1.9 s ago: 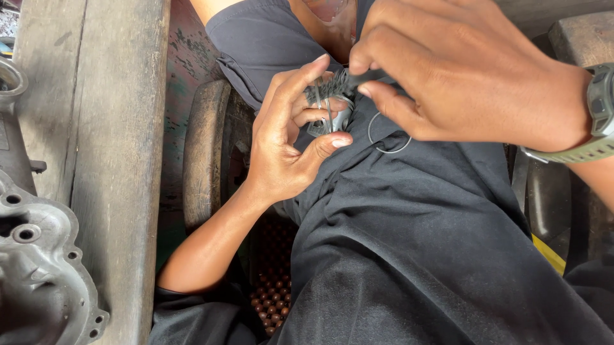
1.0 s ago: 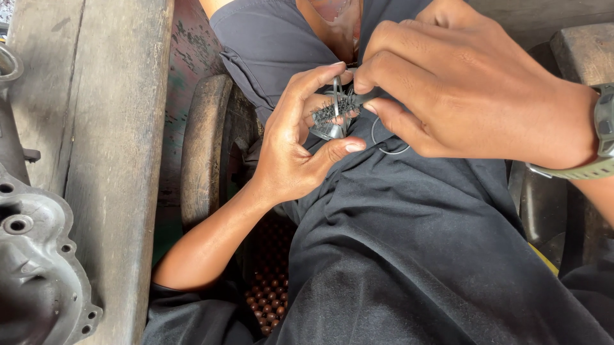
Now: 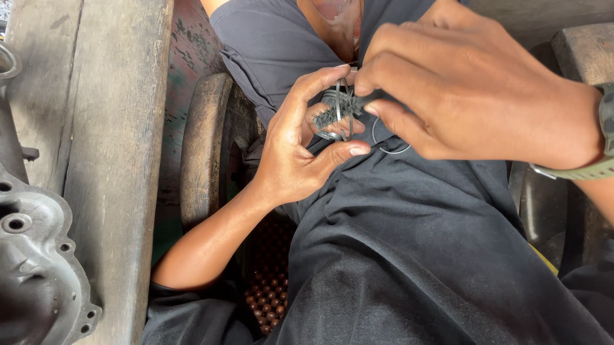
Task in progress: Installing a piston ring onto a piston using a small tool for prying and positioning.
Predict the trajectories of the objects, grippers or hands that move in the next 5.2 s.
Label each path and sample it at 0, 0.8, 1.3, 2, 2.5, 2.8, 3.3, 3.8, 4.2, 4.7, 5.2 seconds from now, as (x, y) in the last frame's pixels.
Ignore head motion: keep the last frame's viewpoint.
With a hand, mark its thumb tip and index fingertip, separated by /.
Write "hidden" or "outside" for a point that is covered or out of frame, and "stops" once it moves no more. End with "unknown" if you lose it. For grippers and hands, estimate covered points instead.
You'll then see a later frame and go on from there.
small dark gray wire brush: (365, 101) (366, 97) (365, 95) (363, 94) (359, 112) (363, 101) (364, 109) (372, 86) (375, 83) (366, 106) (370, 92)
left hand: (366, 148)/(341, 75) (366, 152)/(340, 80) (366, 150)/(339, 78) (345, 133)/(341, 79) (345, 134)/(337, 67) (345, 135)/(332, 65) (348, 140)/(332, 67) (351, 145)/(330, 70) (354, 145)/(328, 69) (356, 147)/(331, 65) (356, 151)/(343, 84)
right hand: (376, 102)/(370, 84) (374, 98)/(371, 79) (374, 97)/(371, 75) (374, 99)/(373, 81) (374, 114)/(368, 98) (371, 107)/(375, 86) (377, 116)/(373, 95) (383, 94)/(383, 74) (384, 92)/(384, 73) (377, 116)/(379, 94) (384, 102)/(378, 80)

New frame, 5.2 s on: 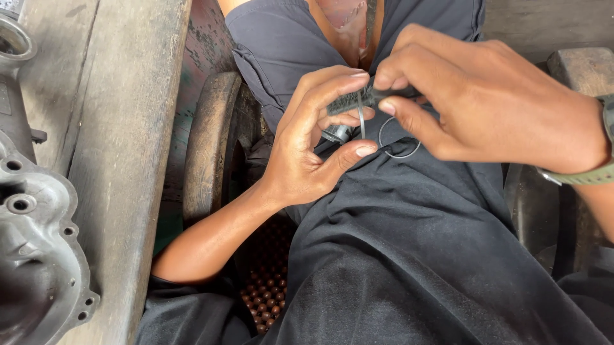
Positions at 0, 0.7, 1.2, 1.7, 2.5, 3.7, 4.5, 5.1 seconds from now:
small dark gray wire brush: (384, 93) (376, 87) (373, 90) (370, 82) (367, 91) stops
thin metal piston ring: (362, 112) (358, 109) (354, 107) (352, 105) (351, 106) stops
left hand: (371, 146)/(362, 82) (369, 140)/(357, 78) (370, 138)/(346, 74) (367, 139)/(329, 62) (368, 139)/(332, 66) (359, 136)/(329, 66) (359, 133)/(327, 65) (361, 138)/(329, 67)
right hand: (396, 103)/(392, 81) (395, 90)/(384, 78) (389, 94)/(383, 80) (391, 82)/(381, 66) (390, 95)/(384, 89) (388, 87)/(378, 79) (381, 103)/(378, 87) (388, 86)/(375, 79)

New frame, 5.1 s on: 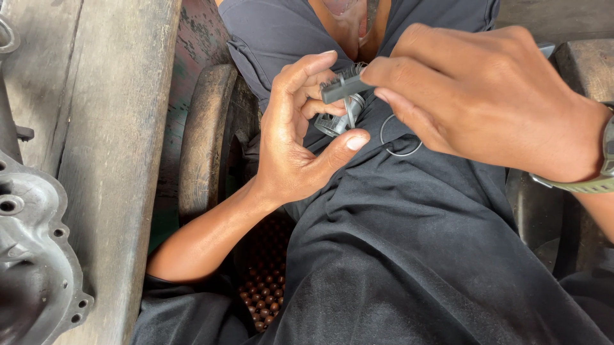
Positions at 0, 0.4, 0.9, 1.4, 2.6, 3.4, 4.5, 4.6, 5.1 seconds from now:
small dark gray wire brush: (365, 83) (359, 94) (364, 84) (360, 93) (365, 86) (403, 76) (405, 72) (407, 85) (421, 57)
thin metal piston ring: (347, 101) (348, 102) (353, 106) (353, 106) (355, 111) (359, 111) (358, 111) (359, 113) (357, 102)
left hand: (362, 135)/(328, 59) (364, 133)/(330, 59) (368, 137)/(344, 70) (371, 137)/(348, 71) (373, 143)/(350, 75) (373, 139)/(356, 77) (371, 141)/(359, 75) (371, 143)/(359, 76) (368, 133)/(361, 68)
right hand: (391, 79)/(377, 72) (396, 79)/(377, 83) (400, 67)/(378, 72) (394, 79)/(371, 77) (390, 63)/(377, 70) (386, 84)/(375, 76) (386, 83)/(381, 85) (383, 93)/(374, 97) (392, 69)/(377, 72)

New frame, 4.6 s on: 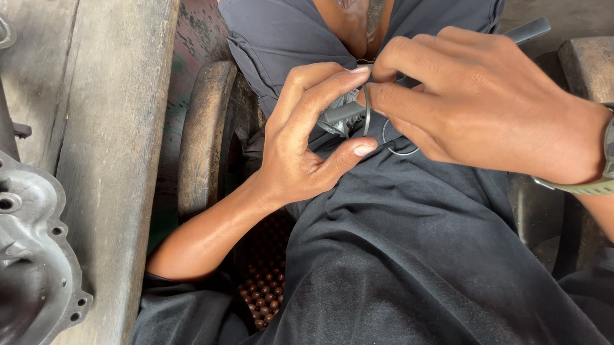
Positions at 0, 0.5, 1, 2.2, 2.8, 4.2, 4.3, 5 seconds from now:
small dark gray wire brush: (407, 82) (421, 54) (417, 79) (415, 98) stops
thin metal piston ring: (359, 110) (356, 100) (366, 111) (362, 138) stops
left hand: (371, 141)/(358, 73) (368, 131)/(360, 65) (374, 143)/(375, 76) (371, 169)/(374, 107) (372, 170)/(367, 103) stops
right hand: (383, 90)/(373, 94) (392, 66)/(377, 69) (389, 91)/(400, 100) (400, 116)/(383, 118) (407, 109)/(382, 111) stops

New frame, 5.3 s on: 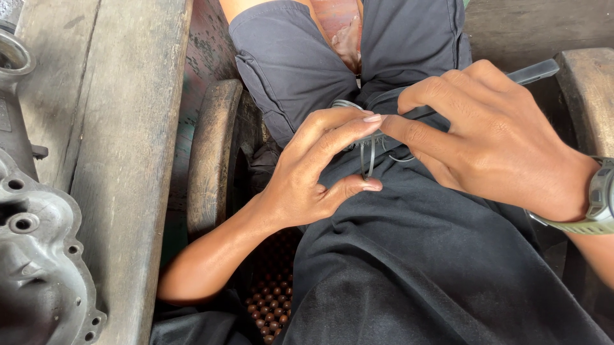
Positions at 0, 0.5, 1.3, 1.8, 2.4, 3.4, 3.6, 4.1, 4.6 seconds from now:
small dark gray wire brush: (422, 112) (411, 123) (411, 123) (423, 110) (411, 124) (411, 125) (423, 112) (413, 124) (421, 116)
right hand: (411, 122)/(386, 123) (403, 130)/(384, 136) (403, 130)/(385, 136) (414, 121)/(386, 122) (399, 134)/(384, 136) (401, 133)/(386, 138) (407, 124)/(387, 123) (402, 132)/(387, 137) (405, 130)/(388, 128)

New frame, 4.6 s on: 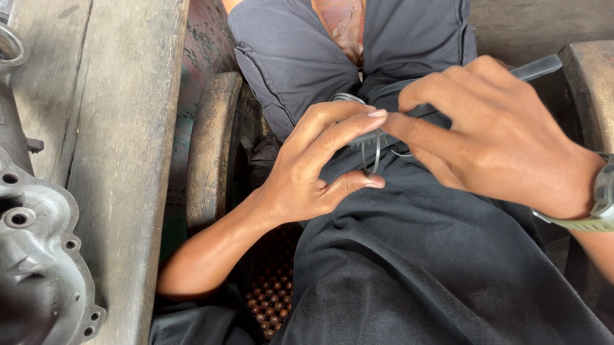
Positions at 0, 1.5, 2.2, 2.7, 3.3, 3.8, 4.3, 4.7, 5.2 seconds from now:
small dark gray wire brush: (425, 109) (426, 105) (426, 107) (421, 115) (426, 108) (418, 118) (426, 107) (426, 110) (416, 122)
right hand: (408, 124)/(391, 122) (410, 119)/(392, 120) (409, 120)/(392, 120) (406, 125)/(392, 131) (409, 122)/(391, 122) (406, 128)/(389, 132) (409, 122)/(392, 119) (404, 123)/(393, 123) (400, 134)/(390, 134)

